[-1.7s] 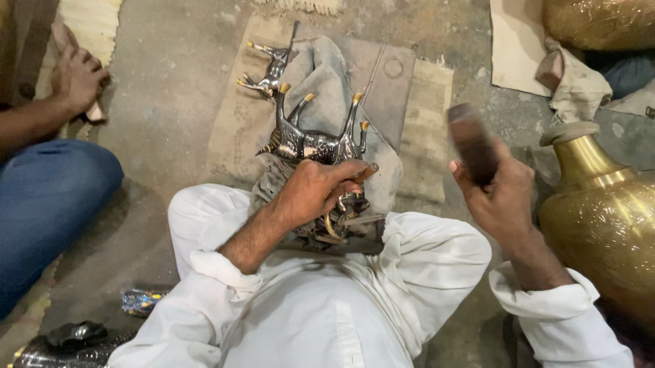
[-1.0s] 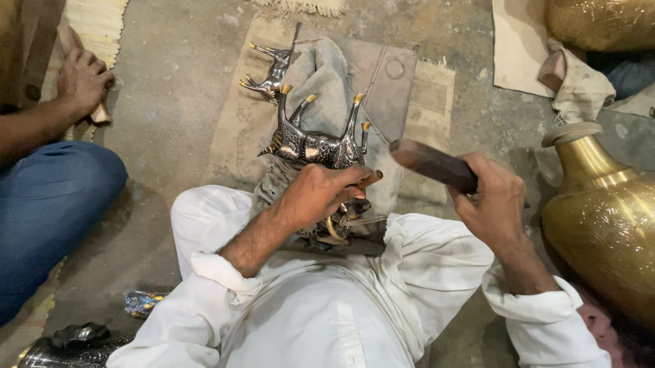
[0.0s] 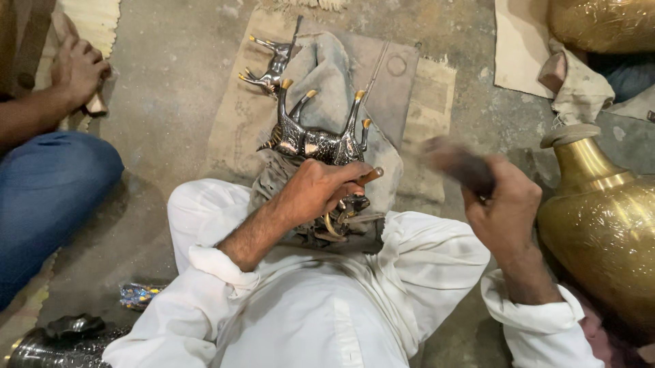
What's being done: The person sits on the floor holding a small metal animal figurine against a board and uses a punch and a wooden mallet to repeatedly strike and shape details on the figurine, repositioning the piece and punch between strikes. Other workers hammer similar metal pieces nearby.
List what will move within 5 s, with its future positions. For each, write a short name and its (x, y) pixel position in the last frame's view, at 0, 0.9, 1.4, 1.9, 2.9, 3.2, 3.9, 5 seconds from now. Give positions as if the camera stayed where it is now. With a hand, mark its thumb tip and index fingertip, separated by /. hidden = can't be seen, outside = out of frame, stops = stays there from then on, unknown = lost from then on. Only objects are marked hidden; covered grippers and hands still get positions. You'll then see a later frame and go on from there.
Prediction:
dark wooden mallet stick: (469, 170) (420, 219) (457, 129) (457, 111) (466, 117) (480, 106) (478, 108) (489, 122)
small rusty metal punch: (368, 177) (335, 157) (339, 153) (348, 151) (348, 160) (345, 156) (348, 155) (351, 163)
left hand: (360, 192)/(367, 170) (345, 167)/(337, 145) (353, 163)/(343, 143) (356, 163)/(346, 140) (359, 170)/(346, 148) (358, 171)/(345, 152) (360, 171)/(347, 149) (361, 177)/(349, 163)
right hand: (464, 185)/(465, 166) (407, 220)/(405, 206) (439, 130)/(431, 104) (452, 114)/(447, 97) (464, 129)/(455, 105) (460, 108)/(446, 95) (466, 109)/(452, 97) (469, 117)/(463, 109)

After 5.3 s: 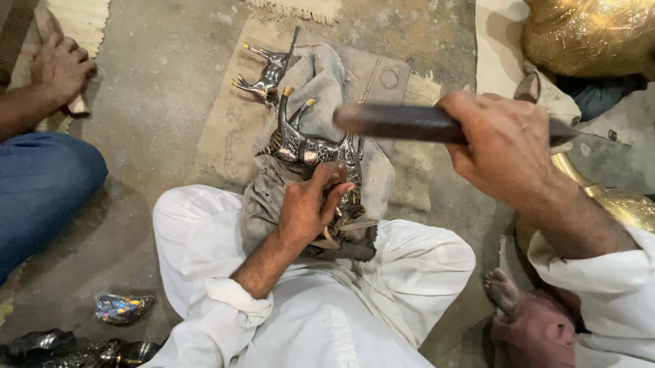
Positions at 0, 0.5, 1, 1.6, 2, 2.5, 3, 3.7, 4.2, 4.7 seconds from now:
dark wooden mallet stick: (452, 126) (452, 127) (455, 149) (469, 151) (463, 149) (463, 152) (455, 148) (394, 248) (386, 245) (396, 220)
small rusty metal punch: (340, 173) (337, 173) (343, 179) (344, 178) (342, 180) (342, 180) (340, 180) (281, 160) (292, 138) (302, 124)
left hand: (349, 186)/(338, 170) (348, 183)/(337, 164) (350, 193)/(338, 180) (350, 191)/(340, 176) (351, 193)/(343, 176) (350, 193)/(339, 180) (347, 193)/(338, 174) (299, 176)/(289, 155) (305, 152)/(296, 132) (315, 142)/(302, 118)
right hand: (452, 134)/(447, 115) (448, 132)/(445, 115) (450, 155)/(442, 137) (457, 151)/(450, 139) (454, 155)/(449, 140) (450, 157)/(448, 142) (447, 147)/(443, 138) (378, 238)/(378, 234) (372, 233)/(374, 226) (385, 215)/(382, 211)

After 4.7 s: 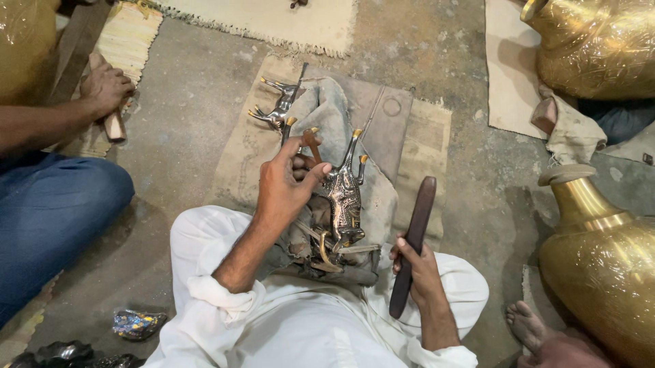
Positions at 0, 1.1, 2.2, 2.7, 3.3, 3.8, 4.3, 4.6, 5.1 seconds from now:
dark wooden mallet stick: (412, 246) (414, 184) (454, 155) (441, 159) (456, 151) (465, 162) (460, 167) (462, 164) (463, 175)
small rusty metal punch: (314, 150) (334, 173) (334, 170) (326, 162) (342, 168) (345, 171) (348, 174) stops
left hand: (326, 167)/(315, 144) (341, 182)/(332, 164) (347, 175)/(335, 166) (337, 175)/(328, 153) (348, 180)/(340, 158) (353, 180)/(345, 162) (349, 185)/(348, 163) stops
right hand: (400, 240)/(398, 236) (401, 208)/(405, 185) (445, 162)/(424, 132) (433, 177)/(433, 149) (448, 165)/(434, 128) (458, 174)/(443, 144) (451, 168)/(448, 148) (454, 170)/(449, 144) (454, 179)/(446, 159)

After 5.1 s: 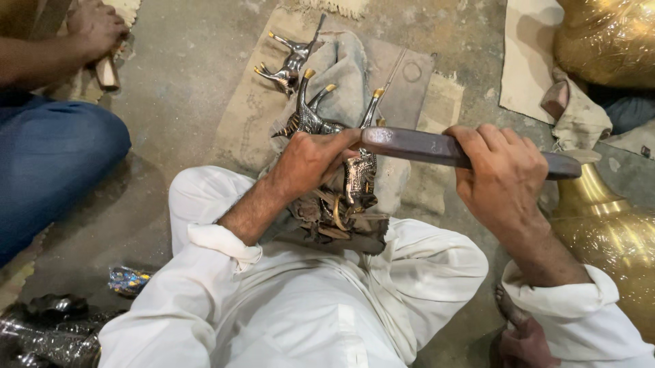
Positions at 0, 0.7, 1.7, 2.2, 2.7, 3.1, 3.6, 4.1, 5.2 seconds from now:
dark wooden mallet stick: (471, 153) (465, 159) (458, 134) (481, 127) (465, 127) (476, 131) (477, 129) (469, 130) (438, 214)
small rusty metal punch: (355, 146) (361, 146) (341, 142) (343, 145) (346, 141) (345, 143) (324, 136) (329, 149) (248, 156)
left hand: (357, 155)/(359, 134) (345, 157)/(367, 134) (345, 149)/(340, 133) (344, 150)/(339, 131) (345, 149)/(341, 131) (337, 153)/(345, 129) (335, 143)/(329, 124) (337, 148)/(332, 135) (255, 154)/(257, 154)
right hand: (461, 157)/(456, 136) (461, 162)/(462, 141) (452, 138)/(464, 114) (457, 121)/(445, 95) (459, 132)/(450, 99) (471, 139)/(458, 113) (462, 128)/(458, 105) (455, 128)/(439, 106) (420, 214)/(425, 203)

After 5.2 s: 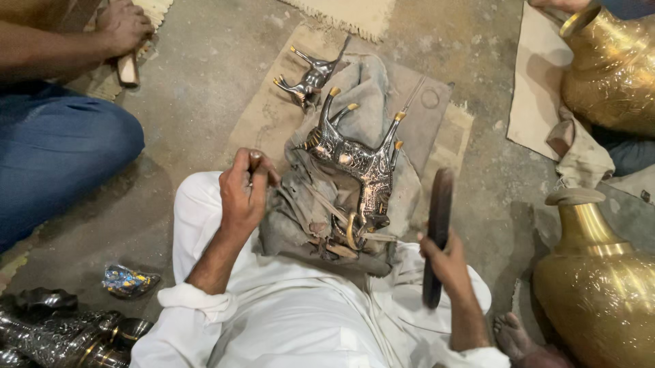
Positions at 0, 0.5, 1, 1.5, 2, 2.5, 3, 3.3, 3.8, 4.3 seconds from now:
dark wooden mallet stick: (437, 238) (382, 271) (389, 275) (407, 252) (402, 251) (433, 208) (442, 146) (465, 130) (456, 129) (456, 122)
small rusty metal punch: (256, 164) (272, 160) (335, 231) (305, 182) (308, 146) (339, 146) (341, 149) (341, 147) stops
left hand: (263, 162)/(265, 163) (287, 159)/(283, 156) (335, 244)/(329, 243) (304, 185)/(313, 171) (318, 157)/(315, 140) (348, 157)/(340, 135) (349, 159)/(338, 139) (351, 158)/(339, 143) stops
right hand: (420, 236)/(425, 226) (389, 251)/(394, 237) (379, 245)/(382, 235) (405, 252)/(400, 240) (391, 246)/(392, 248) (421, 220)/(416, 207) (441, 154)/(443, 124) (458, 137)/(449, 111) (456, 139)/(454, 113) (463, 133)/(458, 115)

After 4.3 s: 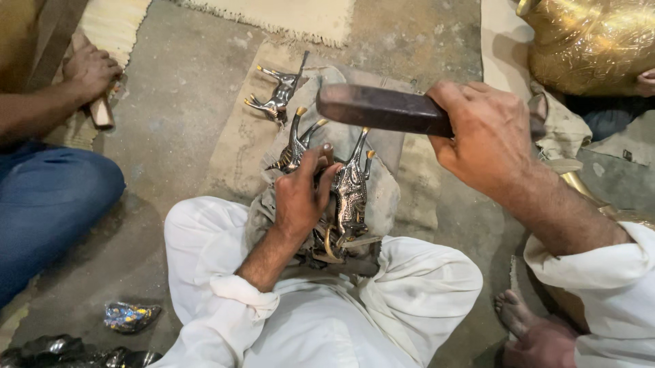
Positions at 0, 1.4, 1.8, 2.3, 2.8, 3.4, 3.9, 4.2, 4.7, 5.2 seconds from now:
dark wooden mallet stick: (428, 114) (430, 117) (444, 133) (444, 137) (445, 139) (446, 118) (447, 134) (447, 156) (427, 154) (440, 157)
small rusty metal punch: (327, 154) (334, 153) (330, 161) (335, 158) (338, 159) (345, 157) (347, 159) stops
left hand: (335, 167)/(321, 153) (340, 166)/(331, 147) (339, 166)/(330, 148) (341, 167)/(335, 149) (343, 169)/(336, 148) (342, 172)/(341, 151) (344, 173)/(345, 151) stops
right hand: (437, 124)/(429, 108) (435, 133)/(434, 114) (439, 139)/(433, 118) (445, 142)/(438, 122) (446, 146)/(441, 127) (437, 148)/(447, 131) (437, 152)/(451, 137) (445, 156)/(447, 137) (421, 175)/(439, 158) (439, 167)/(442, 143)

